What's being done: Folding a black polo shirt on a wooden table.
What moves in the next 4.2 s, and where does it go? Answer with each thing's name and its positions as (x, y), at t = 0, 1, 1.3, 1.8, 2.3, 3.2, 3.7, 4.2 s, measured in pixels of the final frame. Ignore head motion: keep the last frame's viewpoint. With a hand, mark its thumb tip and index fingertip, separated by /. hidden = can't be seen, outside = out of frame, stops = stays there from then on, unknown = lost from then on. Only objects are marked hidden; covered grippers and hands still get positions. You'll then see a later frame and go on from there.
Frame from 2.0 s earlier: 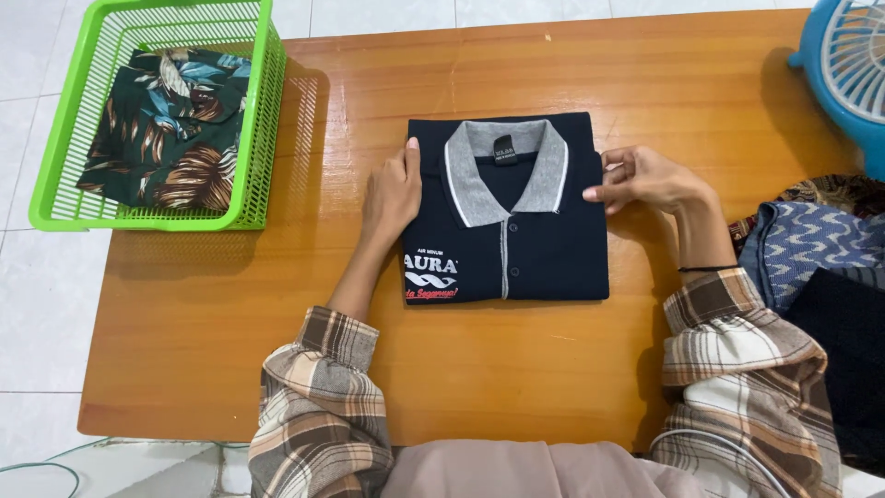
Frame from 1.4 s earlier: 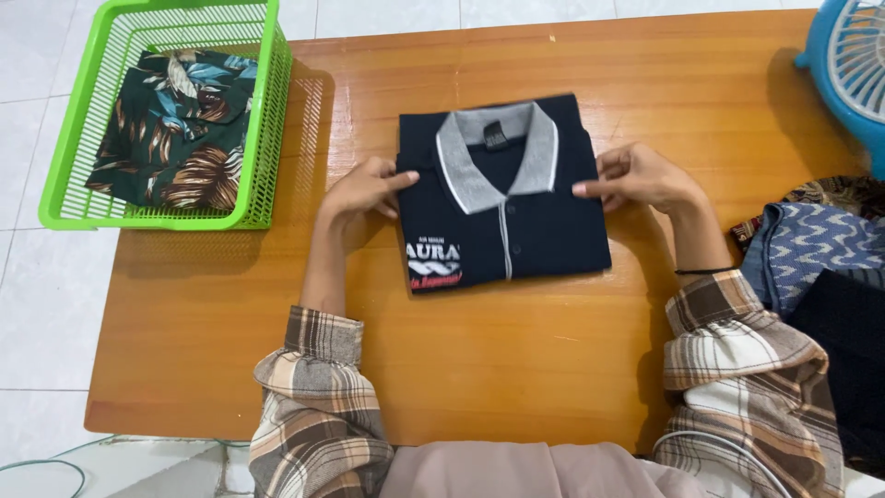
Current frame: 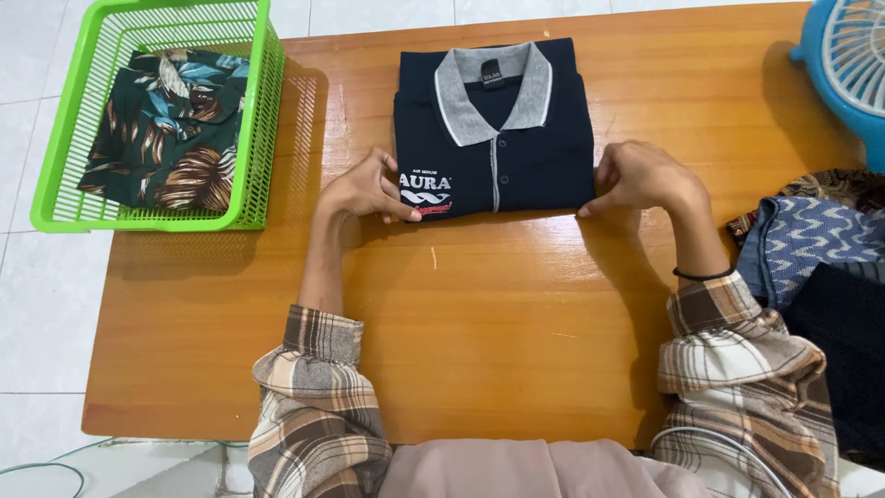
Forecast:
dark polo shirt with grey collar: (494, 133) (495, 154) (495, 154) (494, 154) (496, 148) (504, 179) (440, 161) (214, 103)
left hand: (414, 216)/(393, 167) (403, 163)/(369, 138) (404, 69)/(389, 91) (400, 76)/(391, 92) (405, 64)/(391, 85) (424, 155)/(414, 140) (369, 123)/(335, 76) (127, 25)/(95, 19)
right hand: (587, 216)/(610, 188) (606, 152)/(608, 153) (586, 56)/(579, 80) (574, 55)/(579, 74) (562, 51)/(578, 63) (584, 160)/(584, 101) (533, 144)/(538, 47) (326, 70)/outside

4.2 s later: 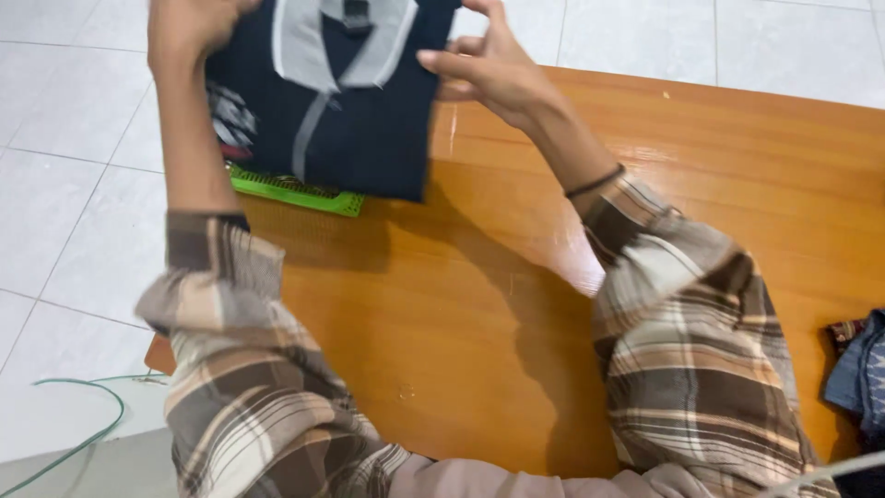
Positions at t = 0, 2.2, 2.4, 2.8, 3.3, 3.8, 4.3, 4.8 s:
dark polo shirt with grey collar: (329, 83) (280, 89) stops
black long-sleeved sweater: outside outside outside (843, 267) (700, 258) (660, 240) (665, 135) (652, 98)
left hand: (257, 3)/outside (739, 341)/(744, 329) (653, 276)/(671, 267) (767, 212)/(790, 170) (635, 225)/(657, 167) outside (557, 12)/outside (541, 82)/(544, 49)

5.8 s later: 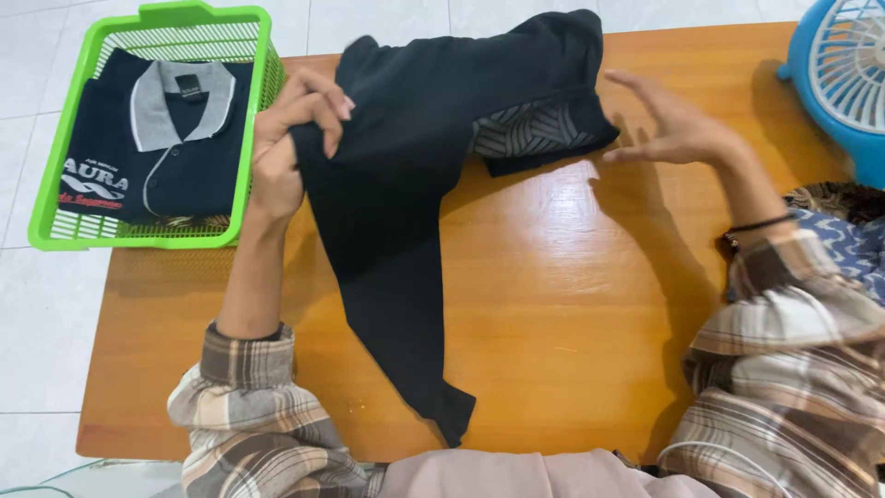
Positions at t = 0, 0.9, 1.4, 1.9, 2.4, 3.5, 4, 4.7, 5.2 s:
black long-sleeved sweater: (436, 125) (463, 104) (514, 165) (509, 100) (514, 127) (512, 143) (504, 156) (504, 163) (506, 150)
left hand: (314, 141)/(324, 150) (209, 115)/(243, 115) (323, 276)/(358, 254) (381, 158)/(384, 137) (318, 228)/(337, 203) (334, 250)/(316, 227) (316, 332)/(324, 326) (348, 216)/(331, 207) (395, 130)/(381, 95)
right hand: (613, 162)/(614, 73) (687, 160)/(708, 110) (646, 323)/(638, 257) (639, 137)/(637, 119) (672, 208)/(676, 200) (713, 251)/(700, 230) (702, 266)/(690, 237) (699, 140)/(701, 98) (652, 105)/(677, 70)

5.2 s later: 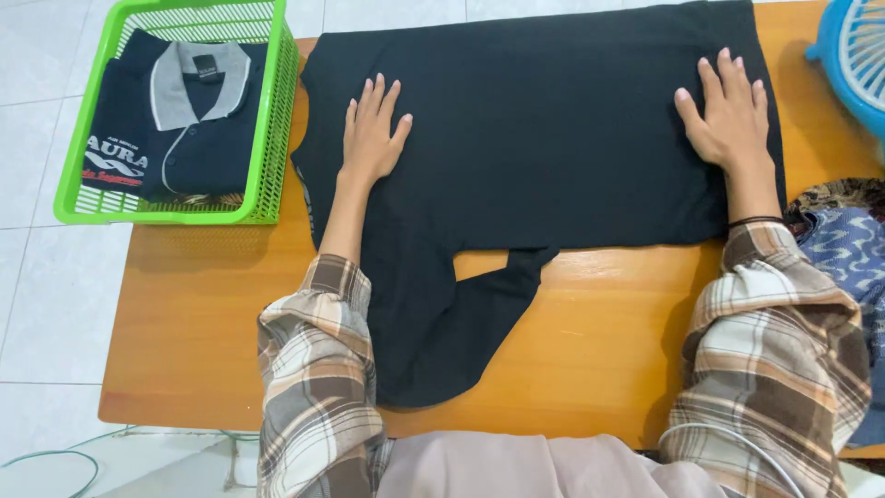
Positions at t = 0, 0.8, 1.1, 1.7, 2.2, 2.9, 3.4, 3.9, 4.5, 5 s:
black long-sleeved sweater: (523, 142) (522, 135) (517, 136) (530, 138) (547, 138) (531, 133) (537, 142) (533, 142) (532, 148) (525, 145)
left hand: (409, 120)/(396, 83) (399, 112)/(383, 77) (394, 105)/(378, 68) (491, 185)/(492, 135) (390, 154)/(367, 115) (379, 152)/(353, 116) (473, 238)/(471, 187) (457, 217)/(448, 196) (462, 123)/(444, 89) (379, 123)/(351, 96)
right hand: (679, 98)/(706, 61) (727, 78)/(729, 50) (715, 76)/(735, 41) (546, 164)/(555, 115) (712, 140)/(740, 102) (743, 130)/(764, 101) (586, 215)/(591, 163) (638, 174)/(673, 113) (529, 133)/(535, 91) (702, 111)/(720, 72)

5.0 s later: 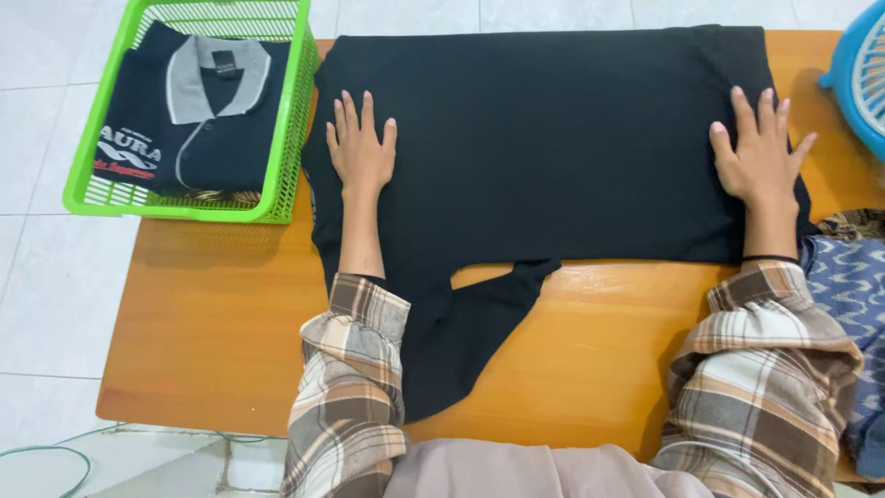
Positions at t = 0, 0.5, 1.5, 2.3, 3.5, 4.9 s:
left hand: (392, 121)/(365, 93) (439, 81)/(416, 50) (399, 87)/(378, 59) (381, 80)/(357, 48) (527, 136)/(528, 96) (526, 160)/(526, 95)
right hand: (716, 127)/(735, 89) (607, 83)/(627, 46) (741, 68)/(748, 48) (717, 78)/(742, 45) (522, 137)/(529, 91) (535, 157)/(546, 94)

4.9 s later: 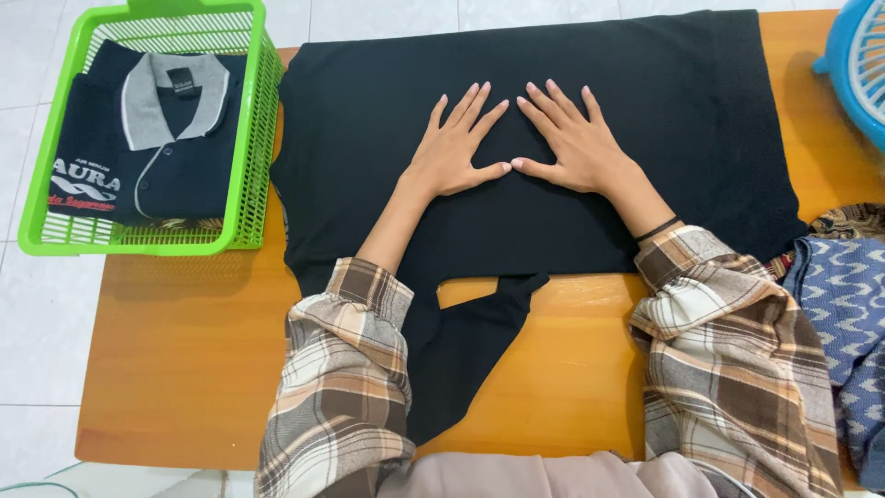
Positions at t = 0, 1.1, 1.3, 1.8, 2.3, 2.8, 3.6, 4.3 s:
left hand: (508, 169)/(503, 103) (510, 200)/(503, 125) (513, 201)/(502, 137) (509, 202)/(502, 142) (516, 188)/(502, 133) (514, 188)/(504, 126) (433, 129)/(416, 80) (425, 110)/(384, 58)
right hand: (516, 166)/(523, 100) (515, 191)/(524, 118) (515, 194)/(520, 125) (514, 190)/(513, 132) (513, 185)/(516, 134) (513, 186)/(519, 133) (574, 130)/(584, 74) (595, 102)/(608, 53)

